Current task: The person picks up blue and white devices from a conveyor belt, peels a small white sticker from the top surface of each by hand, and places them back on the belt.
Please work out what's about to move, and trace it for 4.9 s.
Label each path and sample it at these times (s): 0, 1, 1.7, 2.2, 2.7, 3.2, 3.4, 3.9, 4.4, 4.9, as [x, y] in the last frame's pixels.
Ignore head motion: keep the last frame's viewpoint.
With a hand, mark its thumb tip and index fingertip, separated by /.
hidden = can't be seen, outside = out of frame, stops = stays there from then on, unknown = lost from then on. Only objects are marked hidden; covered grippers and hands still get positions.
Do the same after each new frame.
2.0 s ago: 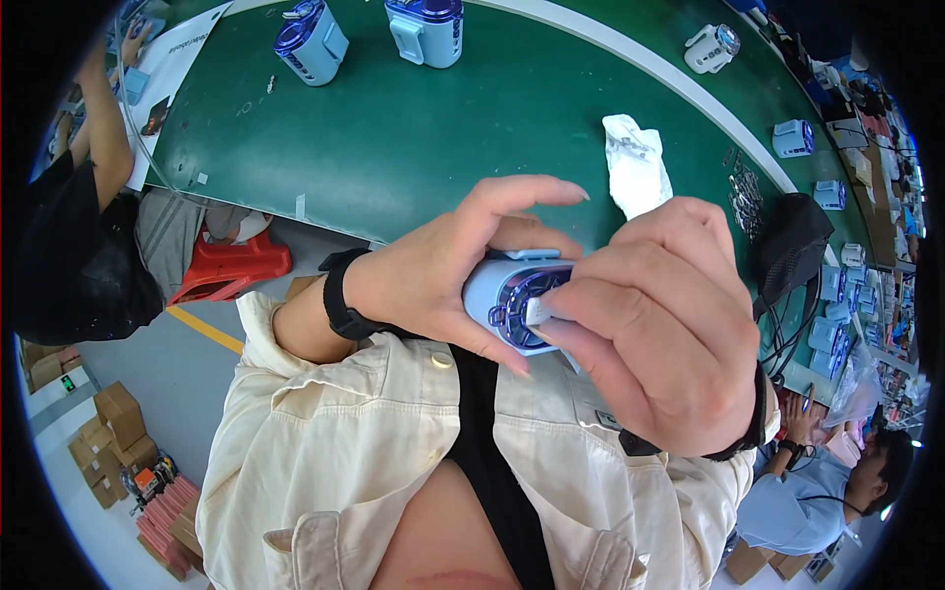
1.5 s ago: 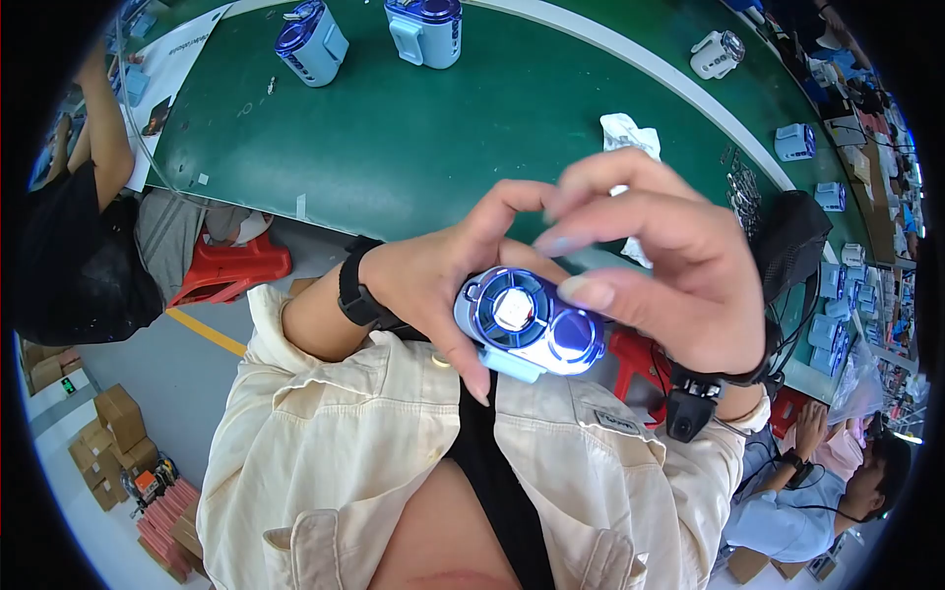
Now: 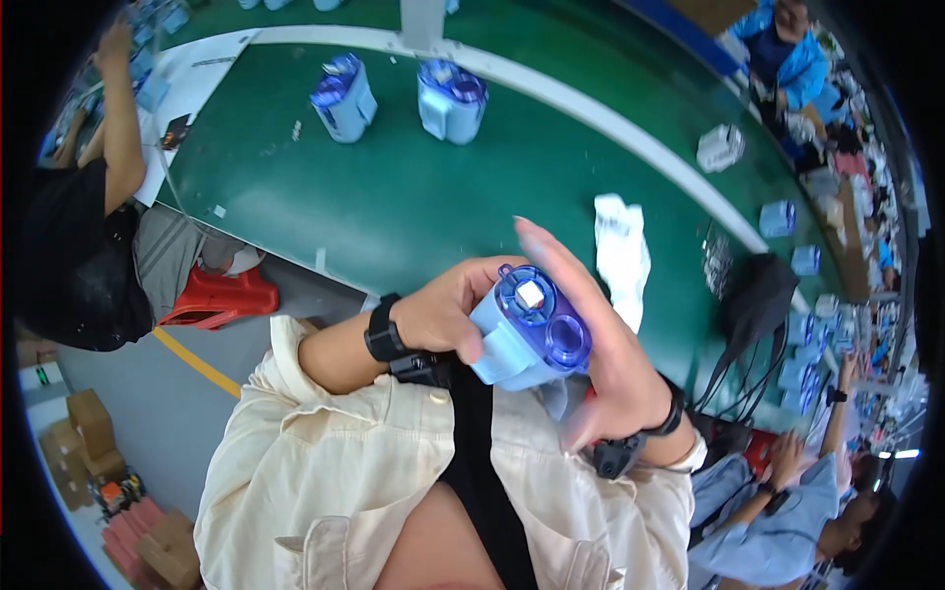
light blue device with purple top: [529, 329] [704, 125] stops
light blue device with purple top: [450, 100] [434, 96] [459, 233] [495, 267] [463, 245] [472, 272] [473, 289] [473, 282] [476, 290] [488, 254]
left hand: [459, 382]/[553, 296] [458, 180]/[382, 96] [481, 242]/[431, 179] [512, 279]/[468, 200] [481, 234]/[440, 218] [507, 295]/[458, 212] [508, 311]/[469, 221] [500, 306]/[467, 223] [510, 320]/[464, 232] [516, 280]/[466, 200]
right hand: [526, 407]/[516, 277] [457, 87]/[490, 33] [486, 270]/[512, 224] [542, 265]/[552, 253] [522, 285]/[553, 257] [534, 277]/[537, 241] [535, 288]/[527, 248] [516, 306]/[507, 246] [532, 284]/[511, 196] [529, 238]/[485, 178]

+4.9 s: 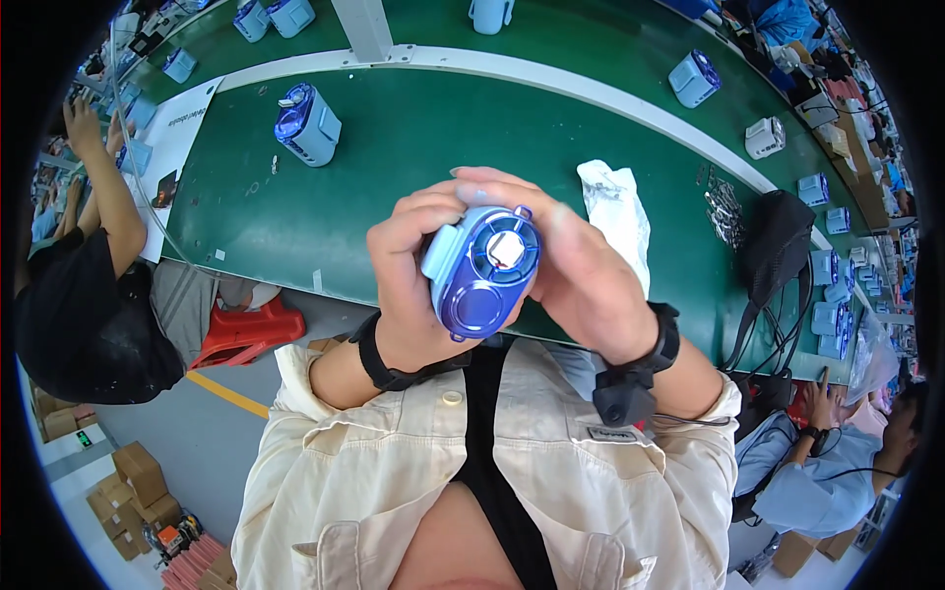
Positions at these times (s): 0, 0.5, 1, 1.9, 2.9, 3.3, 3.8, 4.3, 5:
light blue device with purple top: [483, 270] [602, 19] [638, 49] stops
light blue device with purple top: hidden hidden outside outside [478, 268] [488, 294] [478, 284] [483, 291] [474, 293]
left hand: [529, 285]/[454, 211] [470, 234]/[359, 142] [439, 238]/[341, 158] [316, 185]/[232, 165] [495, 337]/[487, 217] [508, 353]/[495, 245] [509, 332]/[481, 231] [503, 305]/[475, 221] [501, 303]/[466, 231]
right hand: [527, 244]/[474, 183] [585, 37]/[618, 21] [506, 11]/outside [389, 11]/outside [551, 248]/[510, 204] [523, 259]/[517, 238] [507, 247]/[521, 244] [502, 263]/[494, 224] [499, 274]/[448, 223]

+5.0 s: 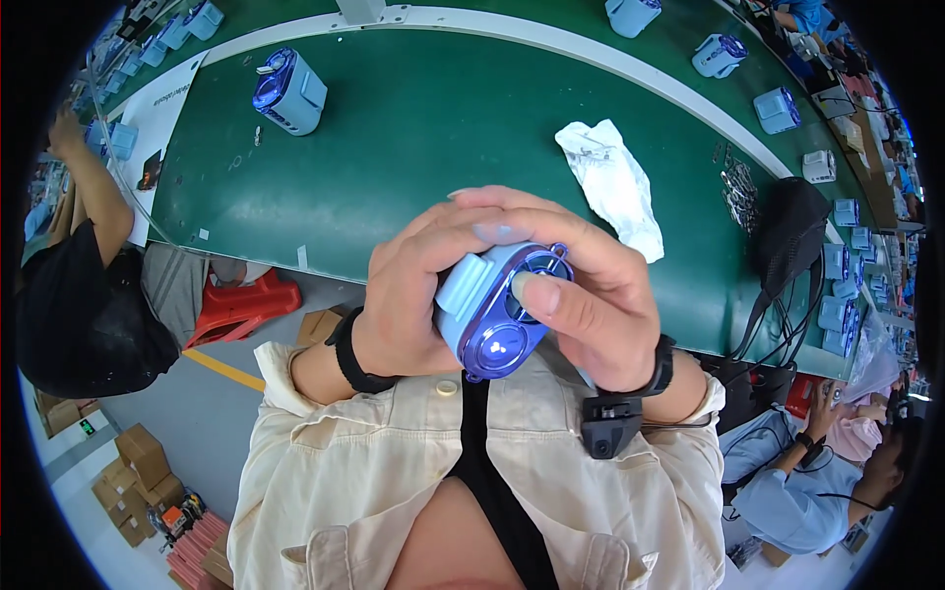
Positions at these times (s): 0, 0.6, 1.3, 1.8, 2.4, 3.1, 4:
light blue device with purple top: [499, 307] [489, 286] [437, 236] [431, 198] outside outside outside
light blue device with purple top: hidden hidden outside outside outside outside [513, 261]
left hand: [527, 317]/[497, 237] [523, 301]/[479, 218] [506, 266]/[410, 173] [504, 230]/[402, 138] [323, 100]/[229, 83] [373, 171]/[289, 102] [540, 286]/[506, 157]
right hand: [538, 301]/[473, 225] [519, 261]/[457, 203] [415, 264]/[389, 153] [432, 164]/[404, 121] outside outside [561, 281]/[573, 241]

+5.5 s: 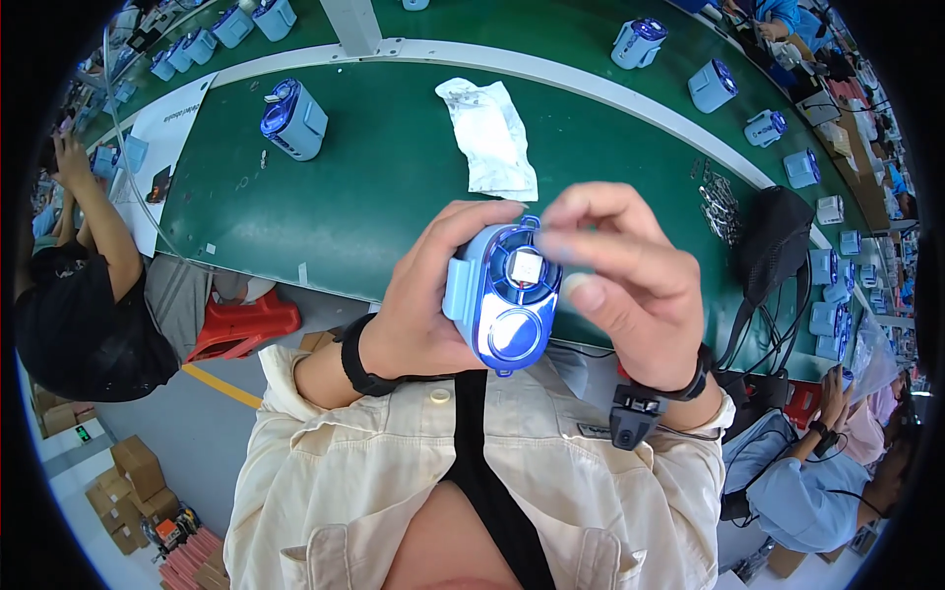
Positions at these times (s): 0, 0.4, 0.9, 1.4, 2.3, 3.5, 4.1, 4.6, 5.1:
light blue device with purple top: [503, 295] [512, 323] [500, 315] [493, 281] [689, 74] stops
light blue device with purple top: [294, 119] [294, 119] [294, 119] [294, 119] [302, 124] [433, 241] [463, 307] [456, 300] [462, 294]
left hand: [530, 339]/[507, 207] [526, 366]/[526, 246] [514, 374]/[517, 242] [513, 353]/[497, 211] [336, 139]/[303, 102] [462, 240]/[407, 193] [485, 341]/[469, 234] [478, 336]/[459, 232] [489, 312]/[465, 227]
right hand: [545, 311]/[530, 239] [548, 322]/[497, 259] [543, 279]/[494, 252] [514, 282]/[483, 203] [554, 1]/outside [493, 295]/[498, 250] [515, 304]/[484, 262] [516, 308]/[470, 255] [488, 302]/[482, 203]

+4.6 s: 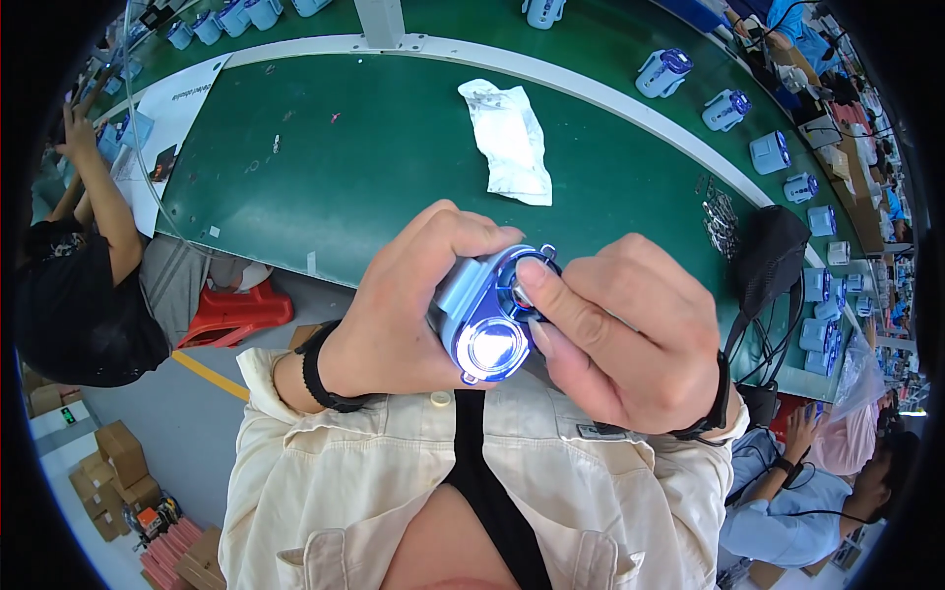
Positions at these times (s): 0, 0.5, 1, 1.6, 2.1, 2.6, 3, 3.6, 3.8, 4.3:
light blue device with purple top: [492, 313] [504, 310] [522, 311] [510, 291] [516, 317] [510, 296] [514, 296] [515, 168] [561, 33] [574, 33]
light blue device with purple top: [543, 10] [543, 10] [543, 10] [543, 10] [543, 10] [543, 10] [543, 10] [543, 10] [543, 10] [640, 11]
left hand: [511, 350]/[511, 249] [524, 327]/[522, 246] [533, 321]/[537, 257] [531, 312]/[517, 229] [524, 331]/[534, 260] [519, 336]/[520, 238] [523, 325]/[519, 234] [543, 239]/[482, 131] [527, 230]/[457, 123] [494, 223]/[440, 132]
right hand: [561, 329]/[532, 277] [536, 321]/[543, 224] [539, 309]/[517, 223] [563, 298]/[579, 225] [535, 309]/[513, 231] [568, 283]/[531, 227] [569, 312]/[578, 241] [513, 214]/[537, 86] [545, 48]/[575, 4] [616, 22]/[664, 2]

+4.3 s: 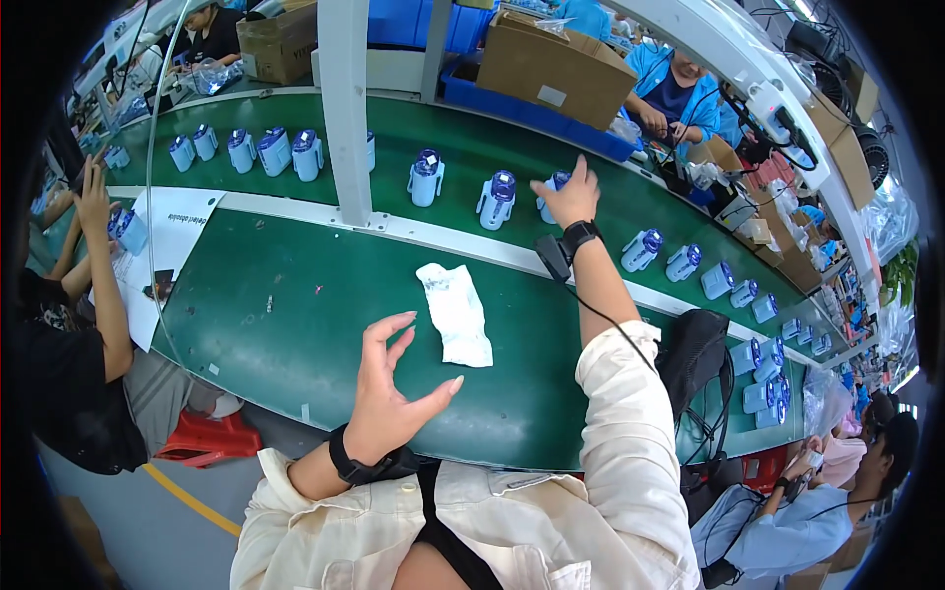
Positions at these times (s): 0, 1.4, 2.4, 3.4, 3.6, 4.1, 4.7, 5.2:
light blue device with purple top: [555, 196] [481, 468] [490, 445] [490, 445] [484, 423] [452, 460] [455, 460] [463, 462]
left hand: [451, 386]/[409, 319] [484, 517]/[507, 443] [499, 471]/[491, 412] [476, 466]/[486, 402] [466, 435]/[474, 383] [432, 387]/[470, 431] [449, 395]/[470, 432] [458, 396]/[477, 436]
right hand: [543, 185]/[582, 156] [527, 486]/[515, 463] [504, 490]/[513, 461] [496, 469]/[477, 395] [477, 455]/[477, 392] [487, 448]/[483, 419] [486, 457]/[486, 435] [489, 464]/[490, 440]

